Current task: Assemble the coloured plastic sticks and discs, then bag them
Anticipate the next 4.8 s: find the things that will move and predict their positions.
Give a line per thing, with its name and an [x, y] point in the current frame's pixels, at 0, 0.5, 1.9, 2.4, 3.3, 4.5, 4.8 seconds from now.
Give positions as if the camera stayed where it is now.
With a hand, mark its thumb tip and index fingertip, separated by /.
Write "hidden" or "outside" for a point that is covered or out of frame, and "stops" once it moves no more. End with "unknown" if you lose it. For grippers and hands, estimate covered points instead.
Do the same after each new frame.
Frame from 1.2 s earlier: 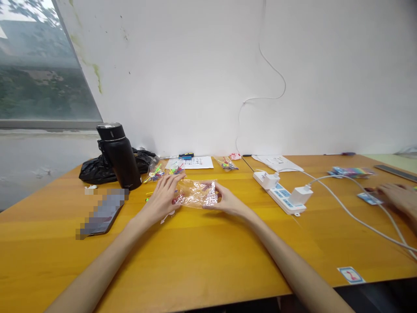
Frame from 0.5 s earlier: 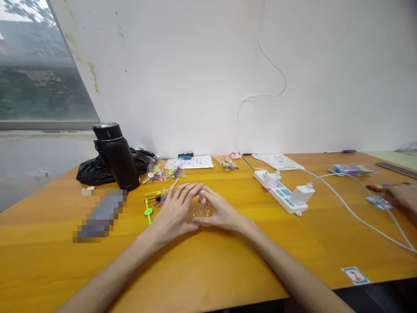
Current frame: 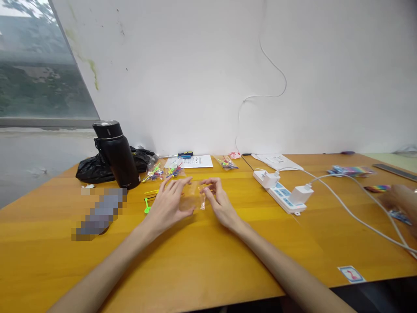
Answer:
clear plastic zip bag: [195, 197] [174, 176] [186, 184] [186, 191] [179, 181] [185, 194] [187, 198]
white stick with disc: [170, 212] [170, 212] [203, 176] [184, 192] [174, 192] [180, 209] [180, 215]
left hand: [193, 205]/[195, 180] [179, 186]/[174, 165] [184, 193]/[183, 174] [189, 199]/[191, 181] [184, 188]/[178, 170] [194, 196]/[190, 177] [198, 204]/[193, 179]
right hand: [207, 188]/[204, 184] [194, 206]/[185, 195] [217, 177]/[215, 179] [195, 194]/[191, 193] [198, 201]/[194, 198] [192, 206]/[187, 205] [199, 196]/[196, 197]

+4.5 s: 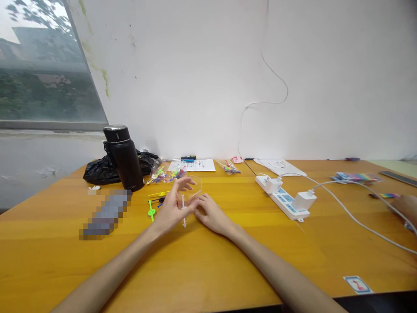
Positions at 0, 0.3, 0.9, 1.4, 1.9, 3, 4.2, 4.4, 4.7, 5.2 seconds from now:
clear plastic zip bag: [189, 197] [190, 201] [195, 200] [195, 200] [195, 204] [193, 206] [189, 197] [186, 199] [186, 199] [187, 195]
white stick with disc: [184, 212] [183, 218] [178, 223] hidden hidden hidden [179, 220] [178, 221] [177, 222] hidden
orange stick with red disc: hidden [192, 199] [215, 178] [204, 188] [185, 210] hidden [185, 206] [183, 205] [186, 202] [190, 197]
blue stick with disc: hidden [167, 200] [167, 200] [167, 200] [167, 200] hidden [190, 185] [185, 197] [186, 203] [186, 201]
left hand: [198, 200]/[193, 181] [201, 208]/[196, 183] [199, 208]/[197, 185] [198, 209]/[197, 185] [199, 211]/[200, 188] [200, 207]/[200, 187] [195, 200]/[190, 180] stops
right hand: [195, 210]/[190, 209] [202, 200]/[199, 201] [225, 176]/[223, 175] [215, 185]/[211, 183] [215, 185]/[207, 185] unknown

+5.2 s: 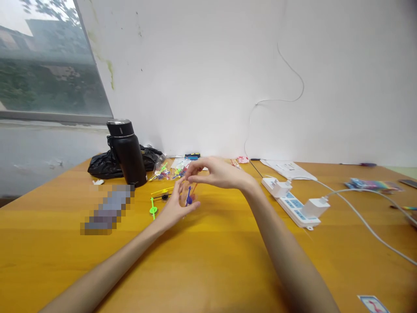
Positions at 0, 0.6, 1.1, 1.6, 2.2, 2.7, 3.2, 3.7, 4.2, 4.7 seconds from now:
clear plastic zip bag: [190, 195] hidden hidden hidden [198, 194] [196, 200] [209, 210] [209, 225] [203, 211] [196, 196]
white stick with disc: hidden hidden hidden hidden [190, 205] [190, 208] [200, 215] [202, 227] [197, 213] hidden
orange stick with red disc: [193, 197] hidden hidden hidden [195, 203] [199, 210] [204, 219] [207, 234] [200, 217] hidden
blue stick with disc: [189, 200] hidden hidden hidden [197, 205] [200, 205] [204, 222] [199, 237] [198, 220] [197, 205]
green stick with disc: [153, 210] [153, 210] [153, 208] [154, 195] [212, 166] [195, 204] [195, 221] [193, 233] [191, 219] [188, 208]
black stick with disc: [165, 197] [165, 197] [165, 197] [165, 197] [165, 197] [165, 197] [165, 197] [165, 197] [185, 178] [202, 168]
left hand: [199, 200]/[190, 177] [205, 191]/[202, 183] unknown
right hand: [192, 179]/[187, 182] [162, 182]/[158, 187] [147, 224]/[157, 224] [162, 192]/[157, 199] [223, 157]/[216, 160] [203, 181]/[193, 183] [205, 169]/[198, 170] [177, 194]/[175, 190] [187, 172]/[186, 172] [207, 158]/[203, 160]

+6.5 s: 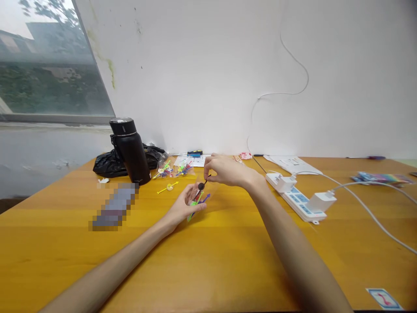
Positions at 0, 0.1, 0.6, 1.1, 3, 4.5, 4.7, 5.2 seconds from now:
clear plastic zip bag: [199, 198] [199, 198] [199, 199] [203, 202] [195, 214] [194, 197] [194, 197] [195, 192]
blue stick with disc: [203, 201] [203, 201] [203, 202] [205, 204] [194, 231] [199, 198] [199, 198] [200, 192]
green stick with disc: [194, 205] [194, 205] [194, 205] [195, 212] [187, 224] [192, 208] [191, 208] [197, 201]
black stick with disc: [201, 186] [200, 186] [201, 184] [196, 197] [192, 215] [195, 200] [194, 201] [199, 200]
yellow stick with disc: [169, 187] [169, 187] [169, 187] [169, 187] [170, 184] [191, 189] [189, 195] [194, 190]
left hand: [208, 204]/[205, 186] [208, 204]/[204, 186] [207, 204]/[203, 188] [209, 208]/[206, 189] [194, 231]/[213, 205] [205, 200]/[197, 185] [205, 201]/[198, 186] [200, 193]/[194, 183]
right hand: [210, 178]/[207, 181] [209, 177]/[206, 180] [210, 176]/[207, 179] [196, 172]/[194, 177] [170, 183]/[172, 183] [200, 179]/[195, 182] [198, 183]/[194, 187] [203, 170]/[200, 172]

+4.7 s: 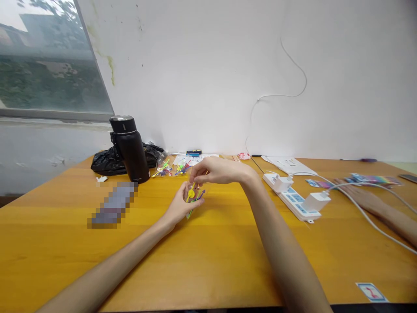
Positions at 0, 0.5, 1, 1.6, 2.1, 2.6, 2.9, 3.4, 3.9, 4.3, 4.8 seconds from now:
clear plastic zip bag: [194, 196] [196, 190] [208, 191] [206, 191] [204, 191] [203, 193] [201, 193] [199, 192] [196, 194] stops
orange stick with red disc: hidden hidden [203, 198] hidden hidden hidden hidden hidden [190, 198] [189, 198] hidden
green stick with disc: [192, 206] [197, 200] [213, 198] [210, 196] [209, 193] [209, 198] [206, 197] stops
black stick with disc: [195, 199] [200, 198] [205, 197] [203, 197] [203, 193] [199, 194] [198, 199] [197, 199] stops
yellow stick with disc: [191, 193] [194, 189] [209, 192] [208, 192] [204, 188] [207, 194] [204, 195] [203, 194] stops
left hand: [205, 199]/[198, 185] [200, 192]/[195, 182] [207, 203]/[204, 191] [208, 203]/[206, 191] [208, 204]/[206, 192] [206, 199]/[204, 188] [199, 188]/[200, 185] [197, 185]/[198, 181] [192, 181]/[195, 181] [192, 181]/[197, 179] [190, 179]/[196, 179]
right hand: [199, 181]/[195, 186] [204, 169]/[201, 171] [217, 168]/[213, 171] [203, 175]/[205, 177] [204, 175]/[203, 178] [208, 174]/[202, 176] [210, 175]/[203, 174] [207, 170]/[201, 168] [202, 176]/[196, 173] [195, 180]/[195, 175] [193, 180]/[193, 174]

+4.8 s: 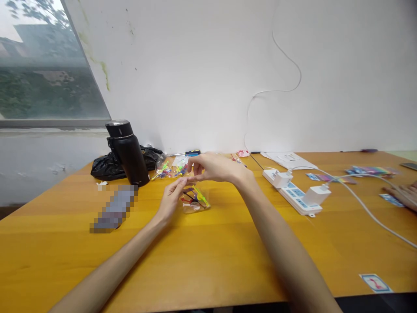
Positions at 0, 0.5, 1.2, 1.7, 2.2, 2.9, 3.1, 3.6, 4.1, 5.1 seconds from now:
clear plastic zip bag: [195, 196] [194, 196] [192, 193] [191, 192] [192, 188] [190, 196] [189, 198] [191, 193] [193, 194] [192, 199]
blue stick with disc: hidden hidden [190, 202] [189, 201] [191, 203] [194, 206] [193, 208] [196, 203] [198, 205] [197, 208]
left hand: [187, 180]/[193, 180] [187, 180]/[195, 180] [185, 179]/[186, 174] [185, 178]/[185, 173] [181, 176]/[182, 175] [187, 180]/[185, 176] [187, 180]/[184, 176] [184, 178]/[182, 171] [182, 177]/[180, 178] [187, 179]/[188, 177]
right hand: [190, 181]/[190, 174] [204, 180]/[194, 175] [198, 174]/[194, 172] [194, 171]/[194, 173] [207, 175]/[203, 174] [201, 174]/[202, 171] [200, 182]/[197, 176] [205, 175]/[199, 173] [200, 180]/[198, 174] [197, 179]/[196, 181]

